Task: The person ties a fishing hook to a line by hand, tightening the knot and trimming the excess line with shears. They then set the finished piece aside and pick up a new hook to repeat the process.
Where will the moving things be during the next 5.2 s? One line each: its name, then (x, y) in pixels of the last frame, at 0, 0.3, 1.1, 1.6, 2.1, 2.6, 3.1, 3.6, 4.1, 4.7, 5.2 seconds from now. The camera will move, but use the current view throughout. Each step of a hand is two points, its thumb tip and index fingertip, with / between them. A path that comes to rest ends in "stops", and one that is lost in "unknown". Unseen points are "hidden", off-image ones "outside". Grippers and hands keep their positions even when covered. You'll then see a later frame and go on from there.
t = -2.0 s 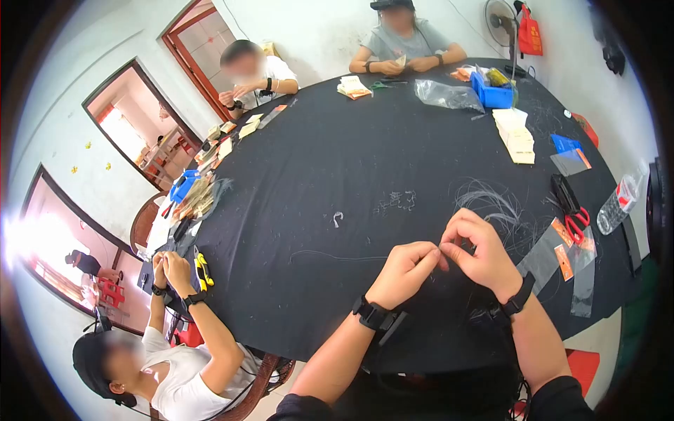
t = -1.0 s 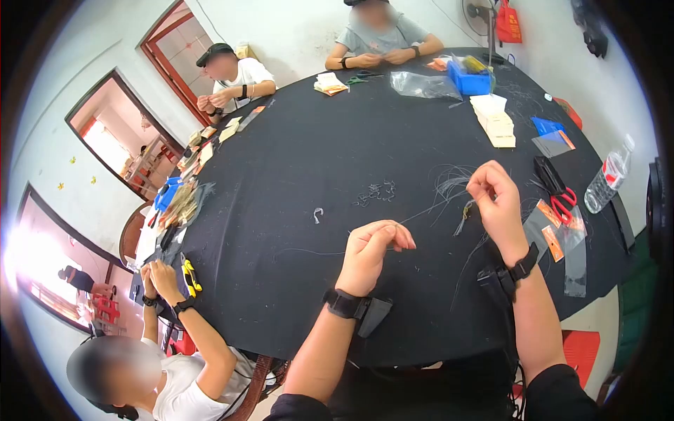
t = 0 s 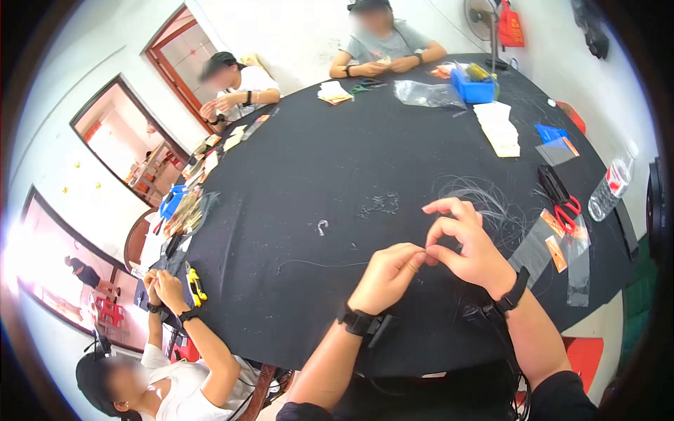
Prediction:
fishing line with tied hook: (358, 264) (357, 264) (356, 264) (356, 265) (356, 265) (355, 265) (353, 266) (329, 250) (334, 270) stops
bundle of fishing lines: (480, 198) (480, 198) (480, 198) (480, 198) (480, 198) (480, 198) (480, 198) (480, 198) (480, 198) (457, 201) (445, 205)
left hand: (424, 256)/(430, 258) (423, 254)/(431, 261) (418, 267)/(420, 278) (419, 271)/(415, 278) (419, 277)/(416, 281) (421, 263)/(420, 269) (416, 270)/(415, 275) (268, 253)/(272, 255) (252, 269)/(251, 254) (457, 238)/(468, 221) (463, 237)/(468, 216)
right hand: (429, 253)/(434, 249) (432, 247)/(434, 246) (427, 255)/(430, 252) (424, 267)/(430, 262) (432, 265)/(435, 262) (429, 257)/(432, 253) (432, 265)/(434, 264) (439, 248)/(440, 245) (482, 206)/(479, 197) (485, 213)/(488, 201) (480, 222)/(481, 215)

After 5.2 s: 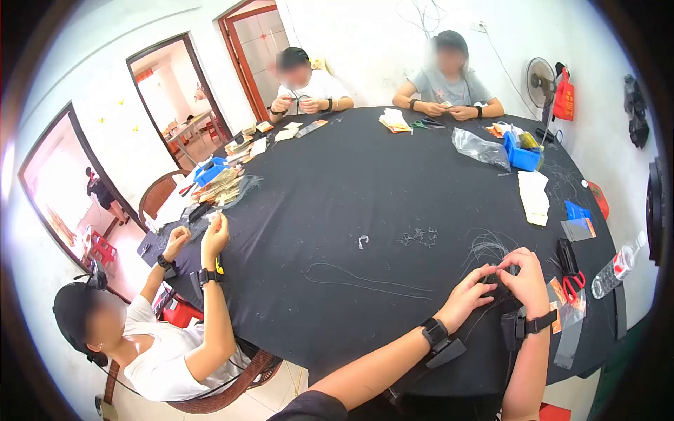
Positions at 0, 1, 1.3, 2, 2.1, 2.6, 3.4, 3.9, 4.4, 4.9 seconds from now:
bundle of fishing lines: (489, 249) (495, 242) (498, 242) (503, 250) (504, 255) (509, 260) (498, 258) stops
single strand of fishing line: hidden hidden hidden hidden hidden hidden (463, 283) (380, 330) stops
left hand: (486, 282)/(493, 266) (481, 275)/(482, 271) (481, 278)/(482, 272) (478, 281)/(478, 278) (479, 281)/(479, 278) (482, 283)/(488, 269) (439, 239)/(458, 241) (356, 228)/(378, 232) (385, 245)/(394, 262) (382, 249)/(389, 265)
right hand: (501, 274)/(504, 268) (504, 269)/(505, 264) (510, 272)/(511, 262) (515, 277)/(514, 267) (524, 272)/(522, 261) (557, 235)/(559, 231) (467, 302)/(469, 293) (442, 414)/(437, 413) (421, 238)/(425, 235) (419, 241)/(422, 242)

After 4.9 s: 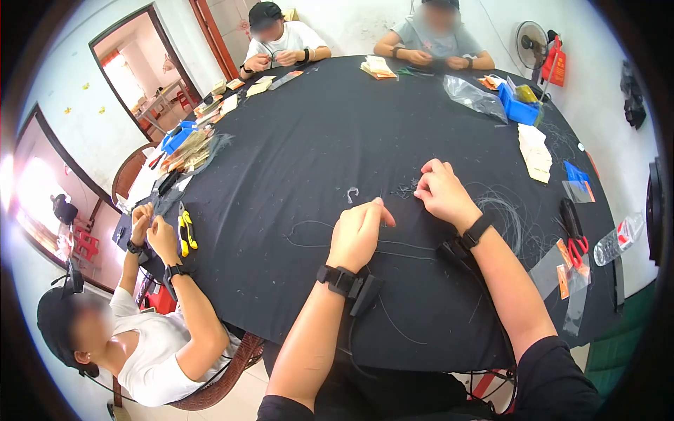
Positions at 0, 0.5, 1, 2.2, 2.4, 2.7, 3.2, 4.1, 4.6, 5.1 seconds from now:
single strand of fishing line: (383, 305) (380, 301) (376, 297) (378, 290) (378, 290) (378, 289) (376, 279) stops
small dark fishing hook: (415, 193) (409, 208) (400, 222) (395, 210) stops
left hand: (380, 203)/(387, 221) (389, 213)/(391, 226) (393, 221)/(394, 236) (388, 211)/(391, 238) (385, 206)/(387, 232) (381, 207)/(388, 230) (392, 207)/(397, 209) (394, 211)/(395, 210) (388, 207)/(390, 209) (388, 207)/(390, 207)
right hand: (418, 194)/(421, 194) (414, 212)/(419, 217) (403, 228)/(407, 236) (401, 214)/(406, 207) (404, 210)/(409, 205) (408, 209)/(411, 203) (404, 212)/(413, 206) (407, 209)/(413, 203) (411, 207)/(414, 195) (403, 205)/(412, 198)

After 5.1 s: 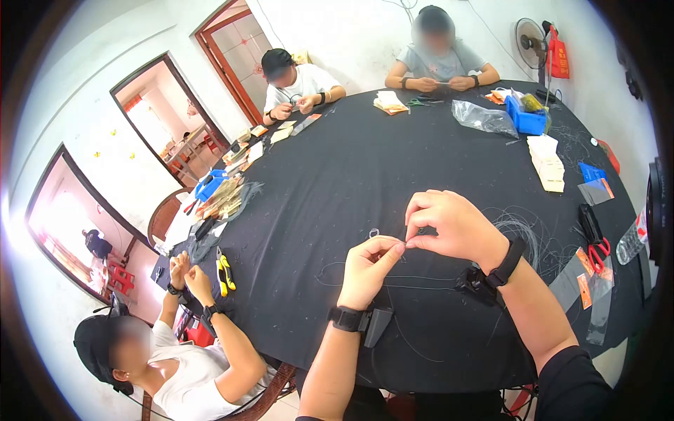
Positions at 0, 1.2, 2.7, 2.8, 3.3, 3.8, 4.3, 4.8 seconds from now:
right hand: (411, 245)/(419, 238) (416, 243)/(419, 236) (418, 245)/(420, 237) (417, 243)/(421, 235) (414, 231)/(414, 217) (407, 242)/(409, 231) (411, 238)/(415, 232) (414, 237)/(417, 230)

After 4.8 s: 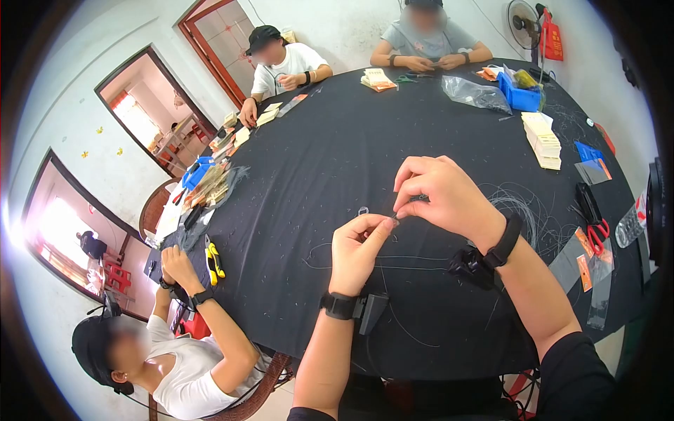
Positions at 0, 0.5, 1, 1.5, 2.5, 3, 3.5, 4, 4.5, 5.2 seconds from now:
single strand of fishing line: (385, 286) (384, 287) (386, 285) (383, 285) (377, 238) (429, 186) (408, 225) (412, 252) (419, 272) (420, 270)
small dark fishing hook: (396, 220) (394, 221) (392, 217) (393, 221) (350, 207) (346, 209) hidden hidden hidden hidden
left hand: (388, 223)/(391, 223) (387, 223)/(390, 223) (384, 220)/(390, 217) (389, 223)/(393, 223) (337, 206)/(345, 202) (337, 207)/(344, 204) (388, 228)/(390, 226) (403, 257)/(403, 253) (405, 261)/(404, 256) (409, 271)/(410, 262)
right hand: (403, 214)/(407, 206) (399, 215)/(401, 202) (399, 217)/(405, 212) (398, 217)/(405, 210) (414, 269)/(399, 273) (577, 145)/(529, 157) (418, 224)/(443, 244) (422, 258)/(420, 258) (423, 250)/(391, 204) (424, 263)/(385, 224)

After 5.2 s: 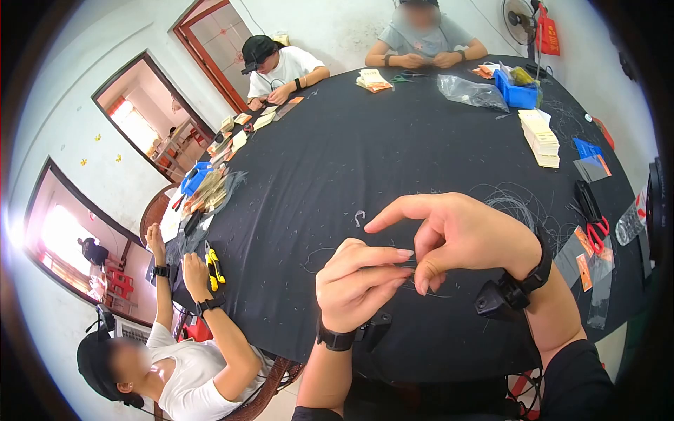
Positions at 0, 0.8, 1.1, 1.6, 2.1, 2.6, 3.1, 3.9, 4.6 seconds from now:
single strand of fishing line: (414, 278) (414, 273) (405, 231) (412, 234) (417, 229) (400, 233) (397, 238) stops
small dark fishing hook: hidden hidden (391, 232) (405, 241) (405, 239) (397, 235) (397, 242) stops
left hand: (404, 278)/(404, 269) (399, 264)/(399, 263) (382, 237)/(383, 238) (397, 245)/(397, 243) (394, 243)/(396, 241) (388, 238)/(388, 237) (390, 245)/(389, 242) (391, 246)/(394, 243) (394, 245)/(397, 242)
right hand: (417, 271)/(379, 232) (414, 281)/(385, 244) (426, 237)/(427, 221) (429, 225)/(437, 218) (437, 228)/(441, 218) (408, 235)/(412, 231) (408, 232)/(410, 226) (416, 235)/(418, 230) (416, 235)/(412, 227)

